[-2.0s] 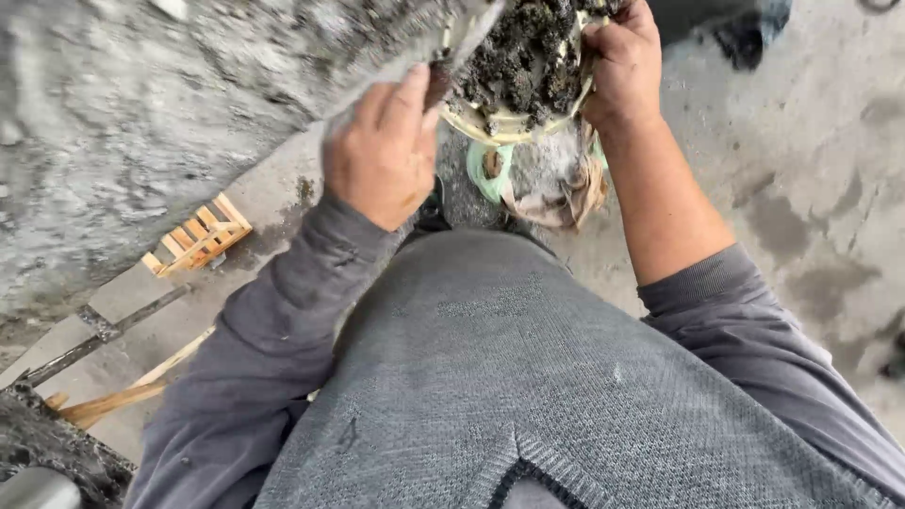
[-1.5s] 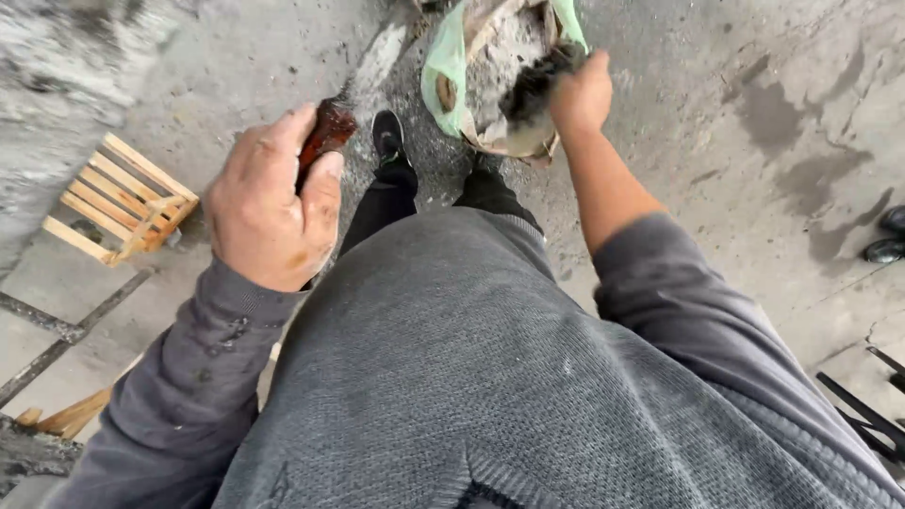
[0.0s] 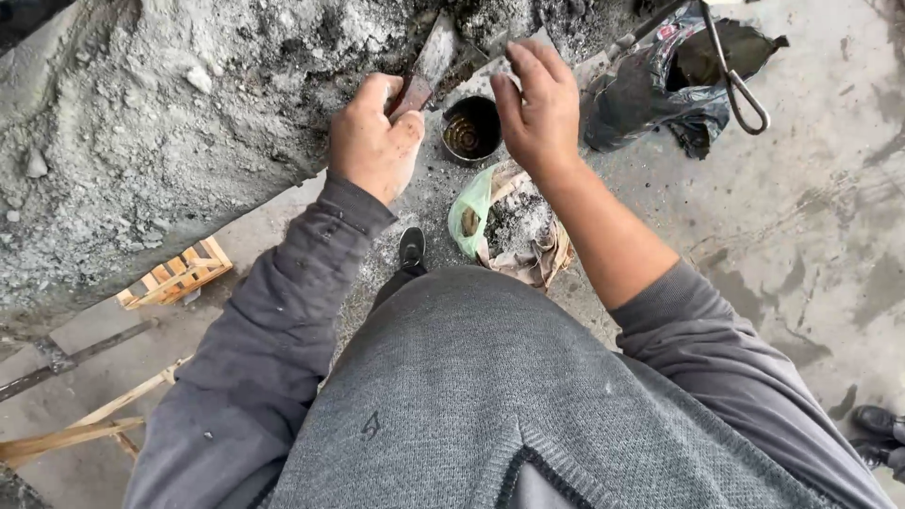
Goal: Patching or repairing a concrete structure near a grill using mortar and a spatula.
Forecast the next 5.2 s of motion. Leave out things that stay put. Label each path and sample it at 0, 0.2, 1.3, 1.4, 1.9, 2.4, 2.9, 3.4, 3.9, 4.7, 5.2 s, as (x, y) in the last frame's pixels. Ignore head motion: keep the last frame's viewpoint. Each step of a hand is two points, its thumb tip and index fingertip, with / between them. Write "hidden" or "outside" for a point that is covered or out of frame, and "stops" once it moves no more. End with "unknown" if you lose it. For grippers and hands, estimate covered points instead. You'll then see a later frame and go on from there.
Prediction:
wooden-handled metal spatula: (426, 73) (424, 81) (476, 54) (471, 80) (488, 195) (472, 221) (369, 263) (211, 308) (201, 290) (173, 244) (166, 246)
left hand: (411, 115)/(401, 90) (404, 117)/(397, 92) (464, 88)/(455, 55) (458, 105)/(450, 74) (483, 218)/(483, 190) (460, 241)/(452, 232) (362, 278)/(358, 263) (214, 324)/(204, 326) (31, 427)/(42, 425) (181, 285)/(171, 274) (169, 285)/(166, 274)
right hand: (502, 79)/(513, 52) (500, 35)/(512, 19) (504, 29)/(516, 15) (497, 45)/(515, 25) (505, 184)/(542, 148) (525, 222)/(540, 210) (502, 272)/(496, 252) (269, 495)/(268, 461) outside (299, 239)/(294, 206) (301, 207)/(290, 169)

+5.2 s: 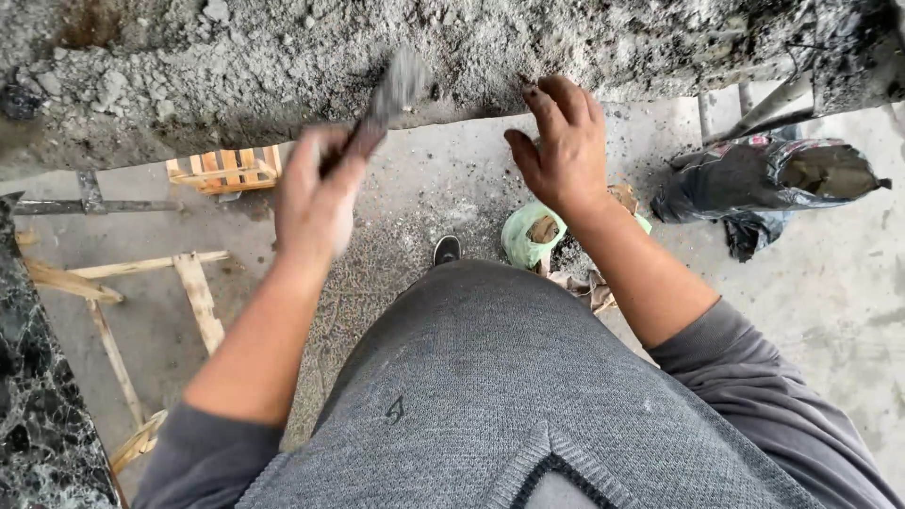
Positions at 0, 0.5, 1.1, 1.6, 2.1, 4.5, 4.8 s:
wooden-handled metal spatula: (382, 110) (426, 112) (433, 145) (485, 110) (492, 91) (536, 81) (516, 127)
left hand: (367, 151)/(359, 139) (408, 153)/(405, 134) (411, 194)/(407, 169) (479, 144)/(467, 127) (481, 124)/(487, 116) (525, 115)/(527, 97) (500, 162)/(500, 137)
right hand: (509, 135)/(526, 92) (566, 105)/(581, 75) (575, 69)/(582, 34) (506, 74)/(530, 6) outside (560, 33)/(561, 7) (549, 79)/(560, 39)

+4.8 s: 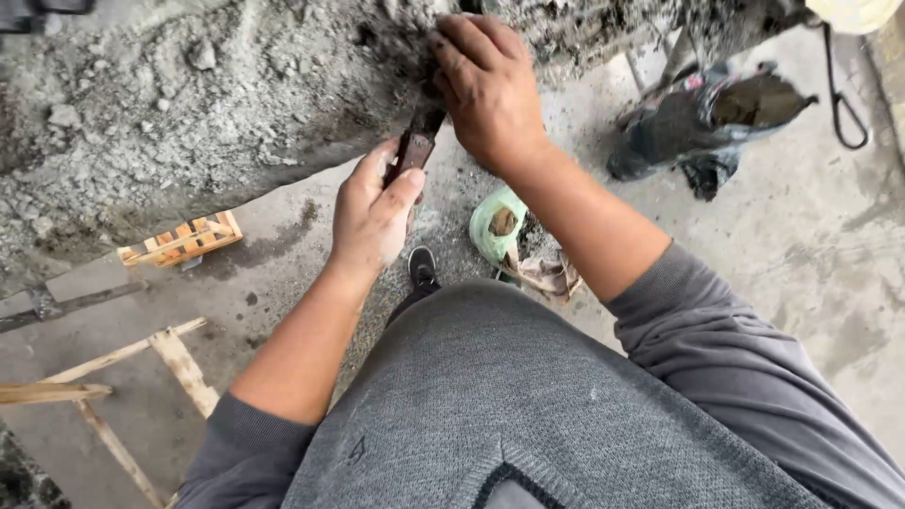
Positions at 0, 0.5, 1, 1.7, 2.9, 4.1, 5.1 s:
wooden-handled metal spatula: (423, 133) (560, 207) (498, 182) (342, 172) (371, 160) (371, 181) (383, 182)
left hand: (415, 171)/(413, 145) (547, 232)/(542, 215) (496, 219)/(491, 190) (329, 210)/(318, 179) (356, 195)/(351, 173) (378, 217)/(368, 194) (390, 214)/(374, 191)
right hand: (439, 78)/(433, 39) (574, 194)/(591, 175) (610, 230)/(621, 219) (414, 128)/(413, 68) (419, 114)/(420, 57) (420, 138)/(401, 78) (412, 138)/(397, 83)

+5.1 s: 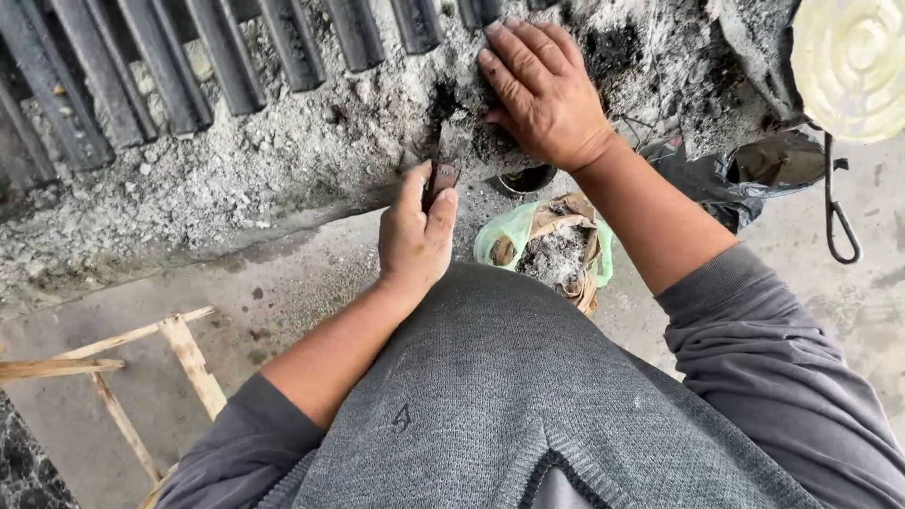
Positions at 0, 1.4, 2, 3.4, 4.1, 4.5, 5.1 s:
wooden-handled metal spatula: (447, 158) (430, 157) (423, 167) (488, 132) (485, 144) (498, 138) (543, 123)
large black clump of debris: (474, 92) (482, 69) (598, 120) hidden hidden hidden hidden
left hand: (451, 192)/(435, 167) (422, 175)/(431, 148) (408, 204)/(411, 155) (464, 159)/(465, 118) (497, 157)/(485, 140) (514, 145)/(497, 131) (533, 148)/(519, 125)
right hand: (487, 115)/(488, 52) (503, 86)/(495, 14) (649, 90)/(645, 75) (536, 180)/(571, 130) (497, 142)/(496, 97) (501, 139)/(503, 92) (563, 74)/(612, 21)

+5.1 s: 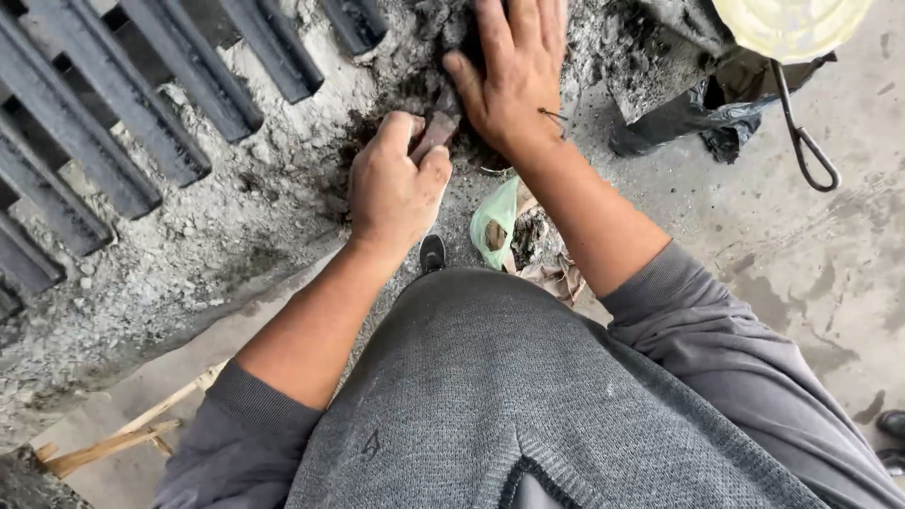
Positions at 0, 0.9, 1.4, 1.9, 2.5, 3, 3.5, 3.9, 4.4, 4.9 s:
wooden-handled metal spatula: (441, 120) (404, 146) (548, 245) (509, 217) (499, 209) (497, 210) (499, 220) (511, 244) (482, 253) (448, 272)
left hand: (439, 148)/(418, 130) (418, 158)/(400, 132) (549, 261)/(534, 244) (500, 271)/(483, 244) (517, 219)/(503, 208) (512, 218)/(496, 210) (512, 223)/(498, 218) (500, 221)/(505, 233) (486, 295)/(476, 285) (448, 312)/(447, 299)
right hand: (454, 57)/outside (424, 111)/(422, 55) (557, 237)/(571, 205) (640, 211)/(656, 189) (498, 193)/(484, 162) (492, 196)/(473, 171) (495, 204)/(475, 185) (503, 209)/(486, 185) (538, 133)/(507, 108) (506, 151)/(497, 118)

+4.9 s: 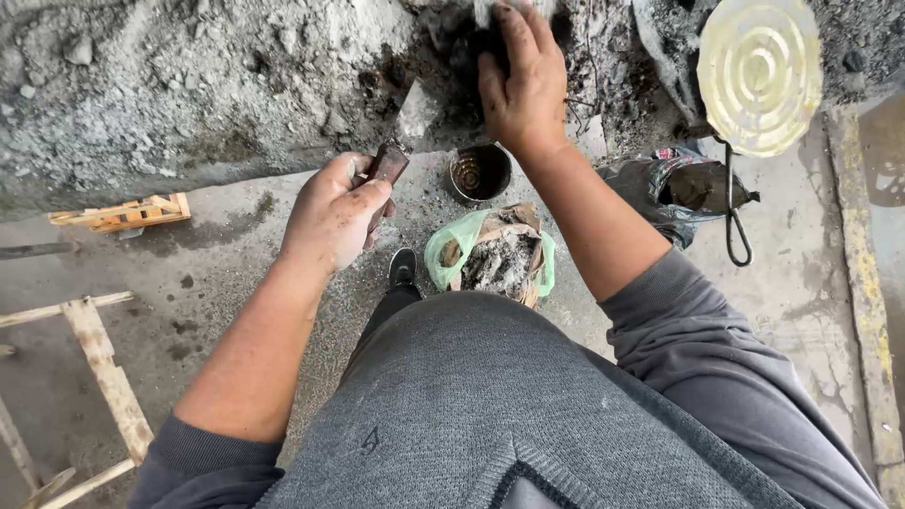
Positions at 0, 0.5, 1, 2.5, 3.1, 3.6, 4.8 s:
wooden-handled metal spatula: (402, 141) (435, 110) (418, 147) (292, 124) (411, 79) (386, 97) (445, 205)
left hand: (387, 181)/(389, 175) (421, 146)/(418, 145) (405, 181)/(405, 171) (260, 139)/(257, 123) (391, 86)/(389, 89) (356, 106)/(359, 104) (435, 209)/(439, 193)
right hand: (493, 53)/(497, 4) (465, 84)/(481, 5) (450, 124)/(481, 61) unknown

